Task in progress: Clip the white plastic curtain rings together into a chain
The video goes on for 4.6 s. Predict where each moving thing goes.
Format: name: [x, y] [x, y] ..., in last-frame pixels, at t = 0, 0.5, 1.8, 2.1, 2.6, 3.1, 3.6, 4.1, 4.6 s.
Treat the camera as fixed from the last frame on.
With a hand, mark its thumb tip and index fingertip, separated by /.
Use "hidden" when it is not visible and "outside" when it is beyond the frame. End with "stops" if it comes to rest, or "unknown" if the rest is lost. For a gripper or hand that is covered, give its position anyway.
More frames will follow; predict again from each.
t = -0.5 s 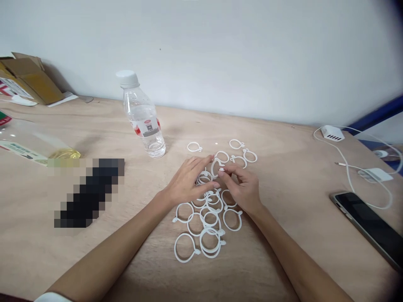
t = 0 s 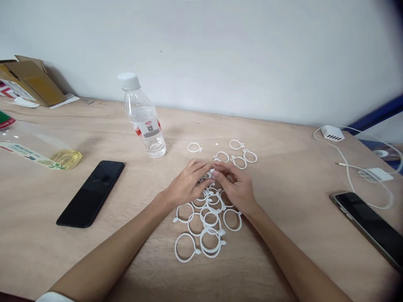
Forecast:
white plastic curtain ring: [222, 157] [222, 157] [210, 170] [211, 171] [210, 173] hidden hidden hidden hidden
white plastic curtain ring: [239, 163] [239, 163] [239, 163] [239, 163] [239, 163] [235, 164] [213, 165] [210, 170] [210, 173]
left hand: [214, 181]/[217, 170] [213, 180]/[217, 171] [212, 178]/[217, 163] [213, 179]/[217, 166] [212, 179]/[215, 168] [205, 182]/[216, 175] [215, 180]/[214, 157] [213, 178]/[212, 163] [214, 182]/[213, 169]
right hand: [214, 172]/[211, 167] [219, 170]/[213, 169] [215, 174]/[213, 167] [217, 172]/[213, 169] [219, 171]/[214, 169] [231, 166]/[231, 167] [216, 169]/[215, 172] [217, 169]/[215, 165] [217, 170]/[213, 168]

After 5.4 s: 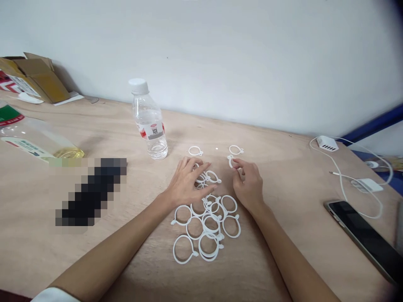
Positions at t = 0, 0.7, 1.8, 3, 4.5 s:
white plastic curtain ring: [234, 163] [209, 173] [216, 177] [216, 177] hidden
white plastic curtain ring: [235, 150] [235, 150] [235, 150] [230, 162] [207, 174]
left hand: [215, 186]/[212, 164] [209, 177]/[214, 170] [213, 189]/[218, 178] [213, 178]/[213, 167] [211, 178]/[210, 170]
right hand: [236, 169]/[231, 161] [215, 176]/[213, 167] [235, 164]/[236, 152] [227, 168]/[224, 168] [216, 173]/[210, 175]

